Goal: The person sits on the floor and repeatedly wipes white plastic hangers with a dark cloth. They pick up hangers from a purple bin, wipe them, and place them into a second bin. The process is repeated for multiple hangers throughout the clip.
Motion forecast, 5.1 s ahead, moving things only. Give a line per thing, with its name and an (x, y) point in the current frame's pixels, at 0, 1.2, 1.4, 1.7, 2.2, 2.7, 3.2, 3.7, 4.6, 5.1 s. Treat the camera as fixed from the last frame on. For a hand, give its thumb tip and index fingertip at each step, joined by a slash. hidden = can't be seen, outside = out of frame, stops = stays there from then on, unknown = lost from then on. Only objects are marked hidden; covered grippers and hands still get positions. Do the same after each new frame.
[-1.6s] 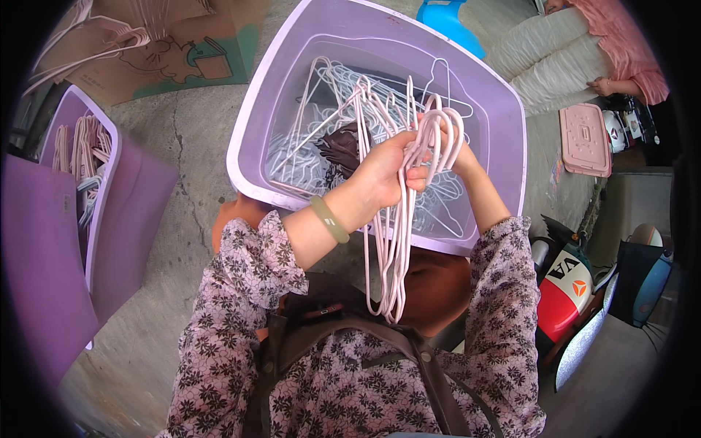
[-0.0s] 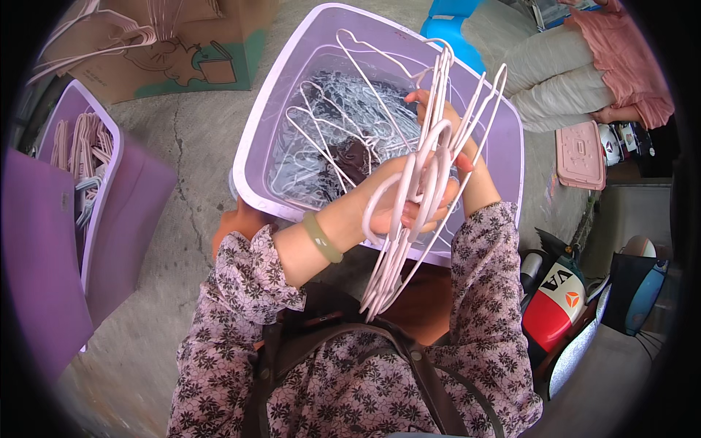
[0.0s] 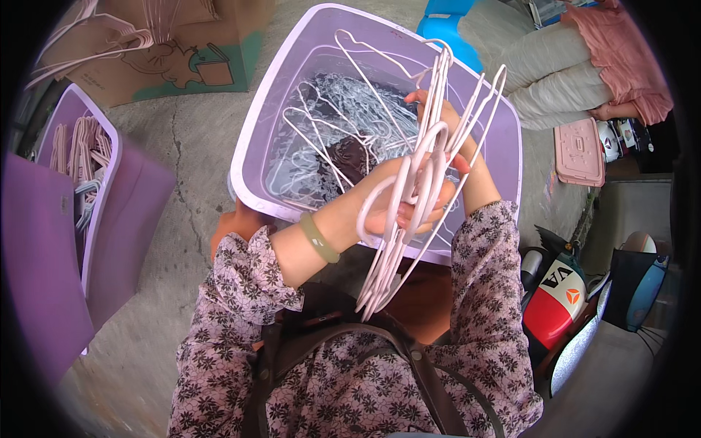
bunch of pale pink hangers: (412, 186) (423, 173) (423, 163) (370, 152) (405, 163) (397, 163) (395, 167) (394, 166) (405, 164) (392, 185)
single pale pink hanger: hidden hidden (447, 110) (509, 165) hidden hidden hidden hidden hidden hidden
left hand: (438, 155)/(470, 171) (414, 123)/(443, 155) (411, 113)/(445, 158) (371, 79)/(402, 94) (389, 102)/(422, 112) (392, 108)/(424, 115) (390, 116)/(421, 122) (390, 114)/(414, 119) (400, 121)/(428, 133) (411, 140)/(431, 147)
right hand: (419, 92)/(408, 99) (387, 118)/(385, 113) (440, 112)/(441, 107) (515, 143)/(519, 152) (414, 130)/(416, 105) (411, 155)/(404, 156) (409, 164)/(401, 161) (426, 174)/(424, 176) (417, 155)/(411, 146) (447, 129)/(439, 126)

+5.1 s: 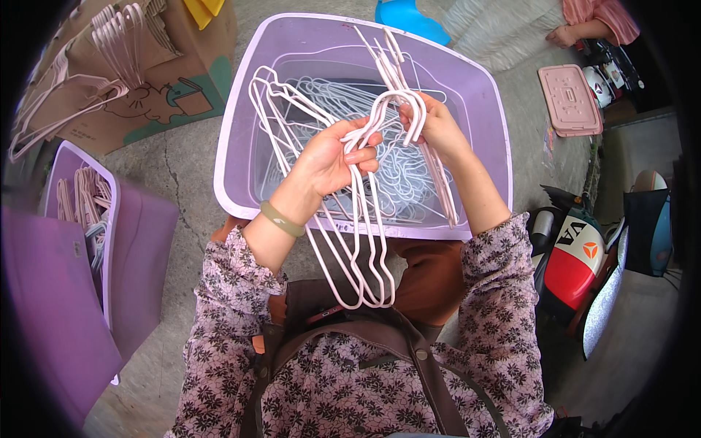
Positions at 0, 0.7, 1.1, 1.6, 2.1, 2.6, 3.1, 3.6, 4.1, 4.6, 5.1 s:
bunch of pale pink hangers: (356, 170) (368, 154) (357, 149) (354, 125) (305, 92) (295, 96) (317, 111) (283, 105) (296, 101) (305, 124) (294, 119)
dark brown cloth: (333, 164) (333, 164) (333, 164) (333, 164) (333, 164) (333, 164) (333, 164) (332, 165) (388, 136) (390, 146) (400, 148)
few thin white hangers: hidden hidden hidden hidden (349, 182) (383, 126) (416, 116) (433, 138) stops
left hand: (362, 123)/(383, 125) (350, 116)/(379, 116) (347, 93)/(379, 100) (361, 98)/(373, 91) (280, 63)/(298, 56) (266, 68)/(278, 63) (284, 72)/(302, 68) (271, 79)/(281, 71) (303, 88)/(318, 80) (310, 99)/(322, 108) (283, 90)/(288, 111)
right hand: (399, 104)/(393, 104) (396, 115)/(381, 126) (382, 140)/(376, 154) (364, 122)/(401, 48) (359, 168)/(365, 165) (382, 155)/(378, 147) (436, 144)/(432, 131) (341, 156)/(333, 151) (386, 153)/(384, 127) (362, 157)/(362, 138) (390, 165)/(386, 152)

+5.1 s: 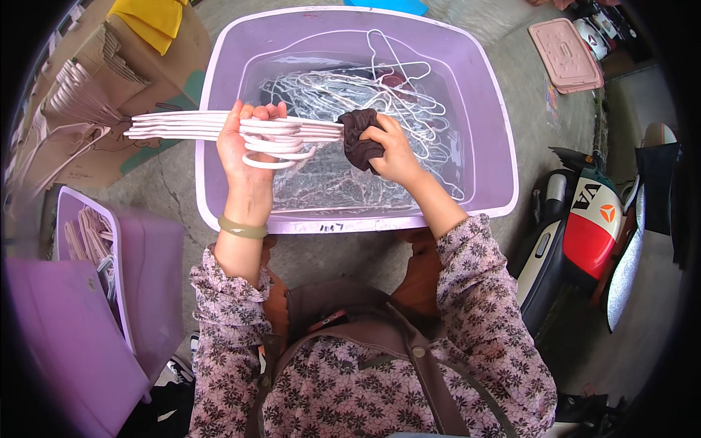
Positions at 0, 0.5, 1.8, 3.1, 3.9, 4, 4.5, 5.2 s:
bunch of pale pink hangers: (252, 128) (280, 127) (302, 124) (246, 125) (309, 117) (314, 122) (336, 139) (277, 115)
dark brown cloth: (360, 138) (361, 178) (275, 148) (330, 162) (291, 88) (287, 76) (339, 9) (348, 150)
left hand: (237, 102)/(243, 122) (280, 105)/(281, 132) (296, 122)/(318, 163) (228, 106)/(252, 143) (330, 133)/(330, 109) (340, 137)/(335, 112) (362, 171)/(359, 172) (277, 82)/(292, 98)
right hand: (373, 152)/(364, 139) (347, 194)/(337, 147) (309, 163)/(304, 140) (340, 166)/(330, 158) (329, 126)/(321, 96) (314, 102)/(309, 72) outside (348, 185)/(330, 173)

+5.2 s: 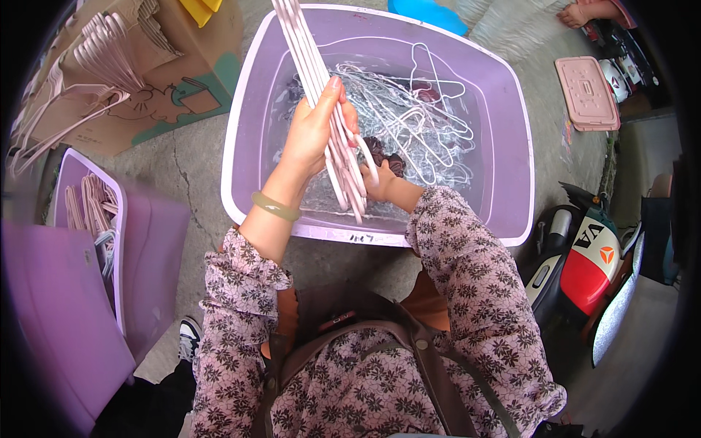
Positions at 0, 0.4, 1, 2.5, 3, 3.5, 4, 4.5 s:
bunch of pale pink hangers: (329, 115) (320, 122) (341, 127) (325, 106) (321, 117) (321, 122) (300, 90) (358, 114)
dark brown cloth: (381, 160) (433, 159) (395, 152) (409, 169) (408, 134) (433, 153) (410, 199) (410, 199)
left hand: (336, 81)/(346, 101) (316, 87)/(329, 96) (341, 109)/(351, 116) (337, 90)/(323, 77) (352, 92)/(349, 90) (333, 95)/(332, 93) (308, 60)/(309, 51) (367, 92)/(376, 90)
right hand: (368, 193)/(352, 178) (451, 149)/(442, 123) (388, 143)/(391, 119) (417, 160)/(412, 148) (391, 130)/(421, 104) (434, 130)/(446, 117) (416, 154)/(415, 126) (440, 80)/(415, 79)

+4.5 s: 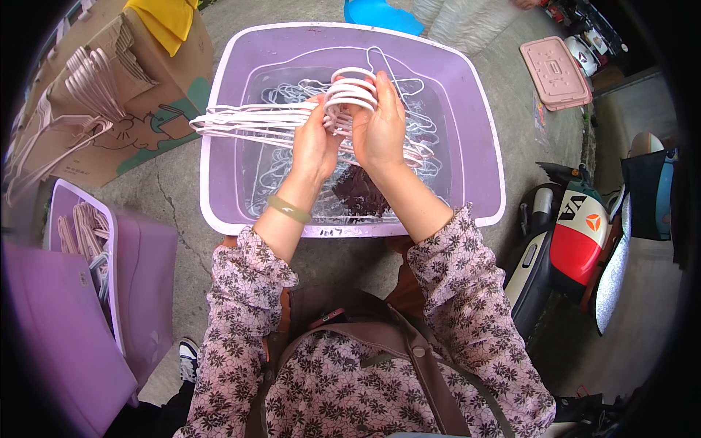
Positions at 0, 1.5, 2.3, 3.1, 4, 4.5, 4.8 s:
bunch of pale pink hangers: (312, 118) (314, 123) (278, 108) (307, 127) (284, 134) (306, 142) (287, 136)
dark brown cloth: (360, 191) (363, 164) (368, 179) (414, 135) (376, 155) (310, 81) (335, 147)
left hand: (320, 98)/(328, 96) (341, 121)/(346, 124) (257, 78)/(270, 62) (271, 101)/(288, 131) (277, 118)/(282, 153) (330, 138)/(325, 173) (290, 115)/(311, 137)
right hand: (379, 76)/(356, 79) (381, 154)/(380, 147) (377, 179)/(373, 166) (407, 123)/(420, 116) (368, 152)/(353, 136) (297, 87)/(292, 69) (327, 147)/(321, 131)

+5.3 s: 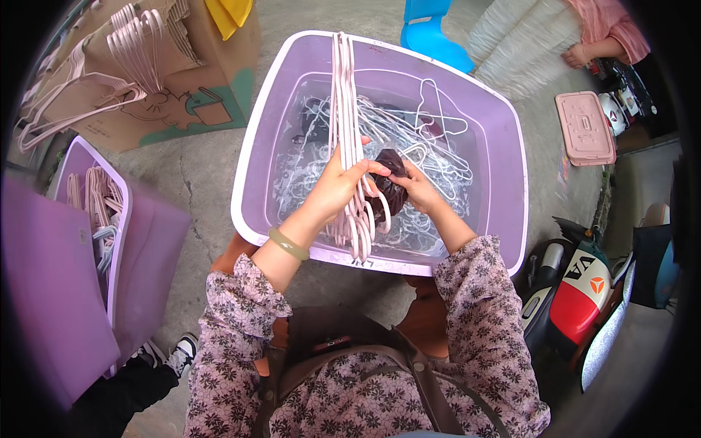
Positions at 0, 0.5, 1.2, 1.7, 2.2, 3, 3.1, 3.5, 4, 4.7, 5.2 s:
bunch of pale pink hangers: (348, 159) (376, 174) (395, 187) (352, 154) (360, 147) (374, 151) (376, 151) (278, 121) (136, 184) (189, 181) (203, 192)
dark brown cloth: (389, 182) (392, 83) (413, 129) (378, 214) (363, 214) stops
left hand: (369, 156)/(370, 142) (392, 188)/(385, 152) (401, 229)/(416, 202) (364, 129)/(368, 108) (344, 99)/(354, 101) (412, 137)/(383, 116) (416, 139)/(397, 120) (345, 109)/(342, 78) (181, 165)/(173, 151) (249, 167)/(241, 157) (251, 203)/(243, 150)
right hand: (391, 177)/(388, 162) (380, 93)/(384, 67) (433, 100)/(416, 97) (380, 191)/(377, 173) (393, 168)/(402, 168) (415, 172)/(426, 167) (405, 163)/(416, 159) (309, 129)/(316, 118) (175, 183)/(175, 169) (260, 177)/(258, 152) (257, 208)/(264, 148)

